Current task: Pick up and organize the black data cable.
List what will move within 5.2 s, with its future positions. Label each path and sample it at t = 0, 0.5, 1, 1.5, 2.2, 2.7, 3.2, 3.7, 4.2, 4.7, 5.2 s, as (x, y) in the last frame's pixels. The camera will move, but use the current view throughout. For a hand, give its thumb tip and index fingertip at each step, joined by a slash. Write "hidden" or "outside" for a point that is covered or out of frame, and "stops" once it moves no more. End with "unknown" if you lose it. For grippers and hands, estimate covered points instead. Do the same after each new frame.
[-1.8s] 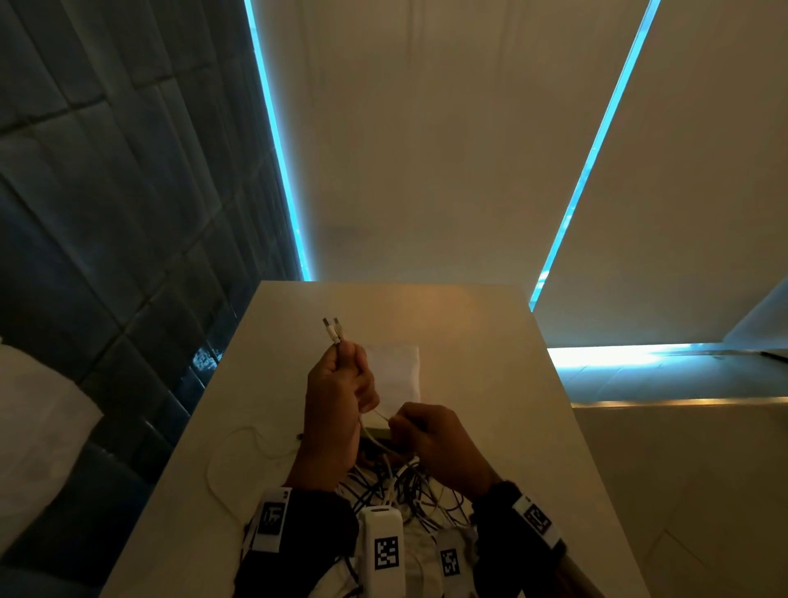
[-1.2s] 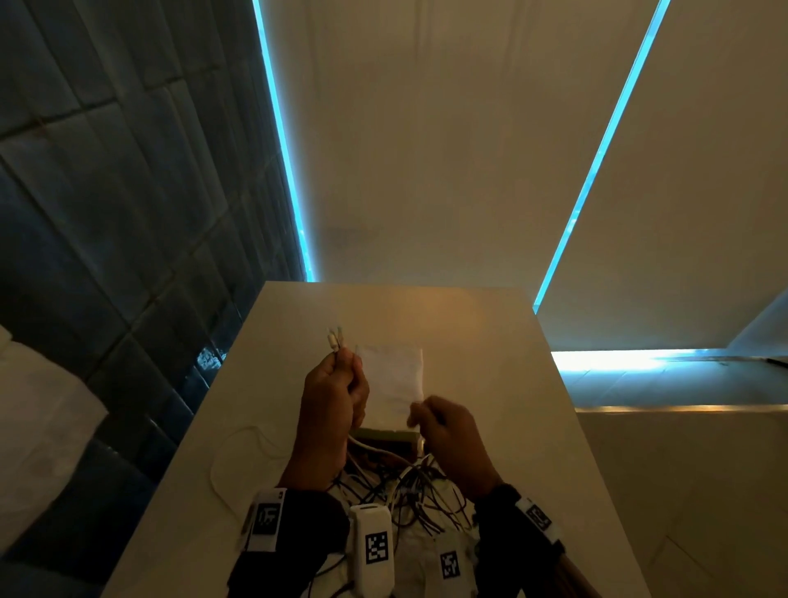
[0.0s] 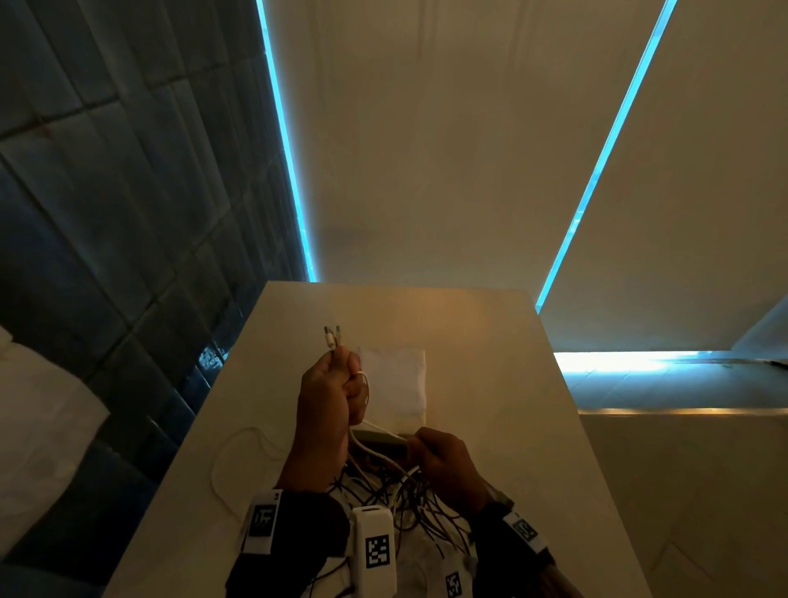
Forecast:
white data cables: (369, 429) (376, 428) (361, 404) (373, 411) (383, 442) (370, 454) (378, 456) (385, 454) (382, 449) (364, 452) (359, 450)
black USB cable: hidden hidden hidden hidden (425, 496) (429, 485) (439, 425) (378, 377) (366, 392) (366, 417) (367, 432)
left hand: (339, 347)/(353, 371) (348, 349)/(362, 373) (325, 342)/(342, 374) (355, 327)/(368, 350) (332, 351)/(342, 371) (334, 353)/(348, 376) (356, 355)/(378, 369) (373, 348)/(393, 360) (342, 348)/(361, 372) (327, 344)/(344, 368) (317, 343)/(332, 367)
right hand: (410, 438)/(411, 461) (424, 377)/(419, 397) (471, 456)/(479, 478) (414, 407)/(401, 390) (448, 464)/(462, 490) (436, 460)/(439, 467) (436, 385)/(431, 394) (383, 371)/(380, 388) (373, 396)/(372, 423) (376, 419)/(389, 446) (393, 444)/(400, 467)

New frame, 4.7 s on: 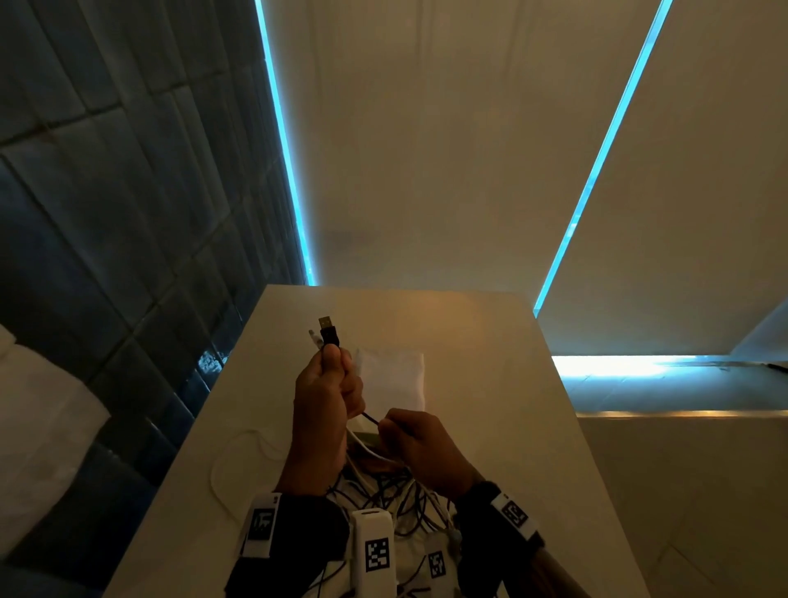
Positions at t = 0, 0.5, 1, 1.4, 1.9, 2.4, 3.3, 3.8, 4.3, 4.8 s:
white data cables: (369, 451) (364, 450) (373, 467) (364, 452) (372, 450) (374, 451) (361, 433) (368, 441) (363, 441) (361, 449)
black USB cable: (371, 418) (371, 433) (374, 383) (366, 392) (372, 398) (369, 396) (364, 390) (364, 389) (358, 389) (369, 391)
right hand: (380, 420)/(393, 447) (396, 446)/(404, 469) (388, 382)/(379, 403) (372, 419)/(379, 447) (391, 432)/(397, 453) (405, 446)/(408, 468) (378, 410)/(381, 431) (392, 425)/(398, 447) (399, 430)/(400, 453) (407, 381)/(403, 399)

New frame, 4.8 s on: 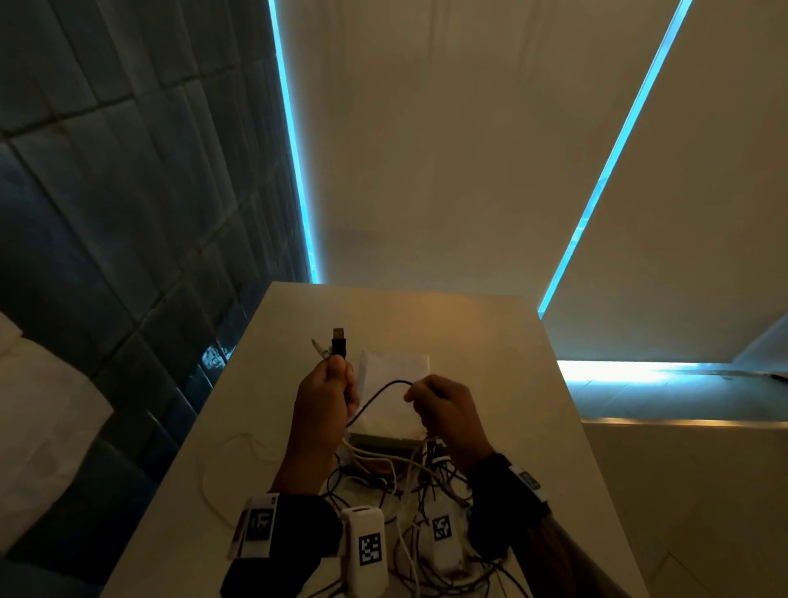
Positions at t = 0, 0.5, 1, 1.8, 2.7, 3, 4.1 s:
white data cables: (367, 454) (371, 437) (374, 442) (368, 443) (371, 445) (364, 447) (360, 451)
black USB cable: (376, 395) (371, 388) (371, 388) (361, 401) (375, 383) (369, 387) (358, 391)
left hand: (337, 356)/(351, 382) (340, 353)/(356, 373) (336, 350)/(351, 372) (326, 343)/(340, 370) (343, 351)/(354, 375) (333, 351)/(346, 376) (331, 350)/(340, 378)
right hand: (414, 385)/(409, 403) (385, 422)/(382, 435) (399, 434)/(398, 451) (408, 416)/(405, 430) (396, 425)/(400, 446) (396, 439)/(398, 460) (413, 440)/(416, 465)

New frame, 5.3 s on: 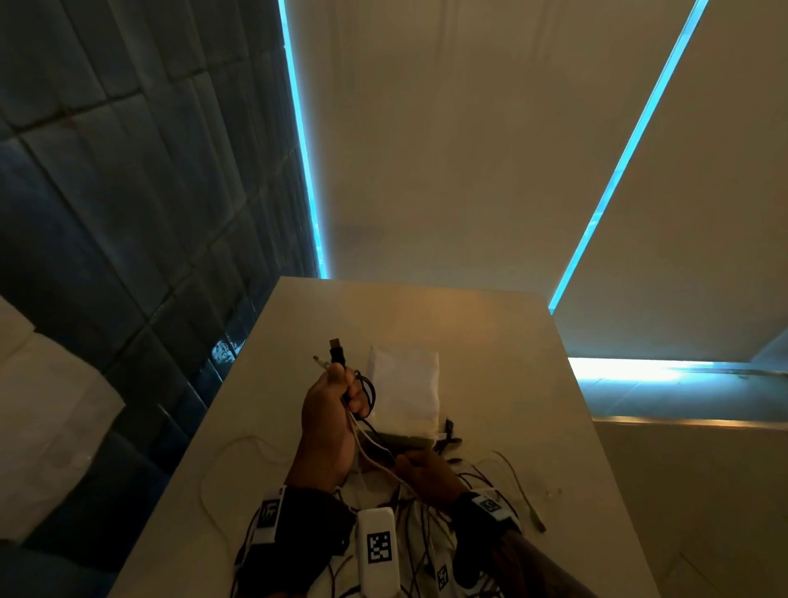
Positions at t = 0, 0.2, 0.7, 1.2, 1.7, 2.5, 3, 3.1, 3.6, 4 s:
white data cables: (364, 451) (363, 451) (361, 448) (366, 456) (368, 453) (382, 448) (375, 437) (371, 438) (380, 451) (375, 427)
black USB cable: (371, 397) (373, 402) (365, 391) (366, 394) (373, 403) (380, 375) (371, 364) (368, 367) (376, 391) (374, 370)
left hand: (338, 364)/(348, 385) (343, 368)/(355, 392) (332, 355)/(343, 379) (331, 356)/(339, 388) (353, 370)/(372, 387) (351, 347)/(360, 371) (334, 333)/(350, 358) (334, 334)/(348, 359) (364, 360)/(386, 380) (334, 336)/(351, 361)
right hand: (395, 458)/(396, 480) (393, 463)/(389, 482) (398, 464)/(398, 480) (418, 427)/(413, 440) (392, 425)/(387, 436) (412, 440)/(415, 463) (417, 442)/(416, 470) (421, 433)/(420, 457) (411, 380)/(401, 396) (400, 427)/(402, 445)

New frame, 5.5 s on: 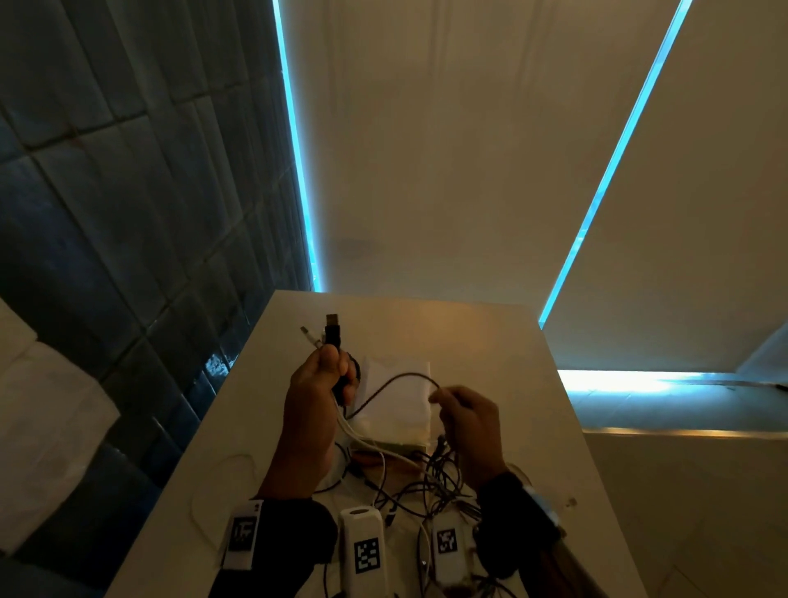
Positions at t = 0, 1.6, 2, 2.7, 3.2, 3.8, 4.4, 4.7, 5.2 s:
white data cables: (364, 443) hidden hidden hidden hidden hidden (462, 433) (506, 493) (493, 477)
black USB cable: (363, 401) hidden hidden hidden hidden hidden (474, 436) (513, 489) (493, 473)

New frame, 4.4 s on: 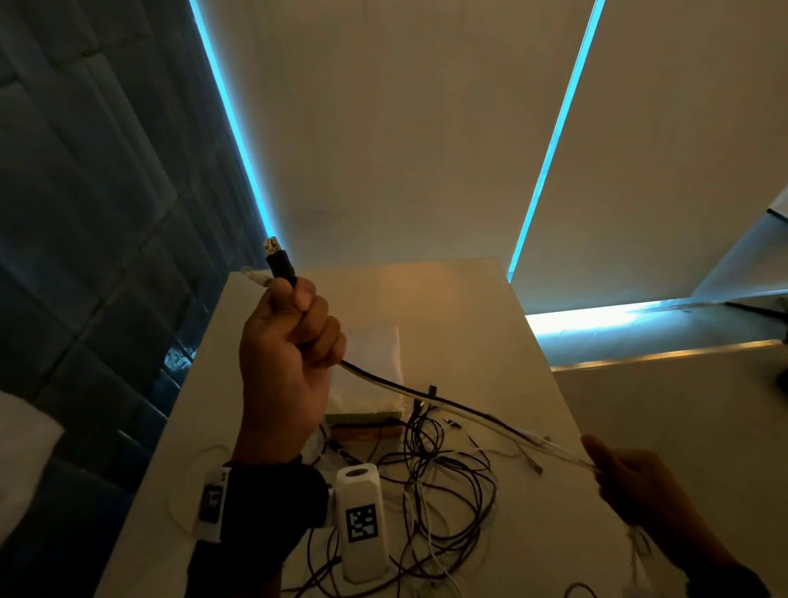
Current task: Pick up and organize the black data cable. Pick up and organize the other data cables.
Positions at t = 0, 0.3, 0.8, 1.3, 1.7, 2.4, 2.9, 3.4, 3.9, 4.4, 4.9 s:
white data cables: (425, 398) (472, 453) (459, 438) (430, 457) (412, 446) (415, 470) (418, 458) (380, 427) (385, 431) (376, 443) (375, 438)
black USB cable: (437, 399) (478, 448) (459, 434) (480, 443) (475, 443) (471, 450) (469, 443) (399, 413) (391, 427) stops
short flat white USB cable: (511, 441) (511, 441) (511, 441) (506, 429) (495, 418) (442, 398) (415, 359) (393, 362) (392, 392) (379, 394) (380, 388)
left hand: (290, 281)/(304, 307) (379, 315)/(395, 340) (365, 315)/(381, 341) (366, 312)/(381, 338) (358, 314)/(372, 342) (417, 336)/(425, 336) (400, 326)/(421, 336) (356, 316)/(380, 341) (341, 317)/(362, 341) (320, 310)/(341, 336) (345, 315)/(367, 343)
right hand: (580, 433)/(614, 491) (599, 518)/(599, 525) (481, 433)/(507, 482) (541, 471)/(556, 479) (520, 445)/(533, 451) (430, 348)/(422, 365) (422, 362)/(412, 390) (410, 373)/(412, 401) (410, 400)/(416, 422) (414, 404)/(416, 423) (407, 345)/(406, 374)

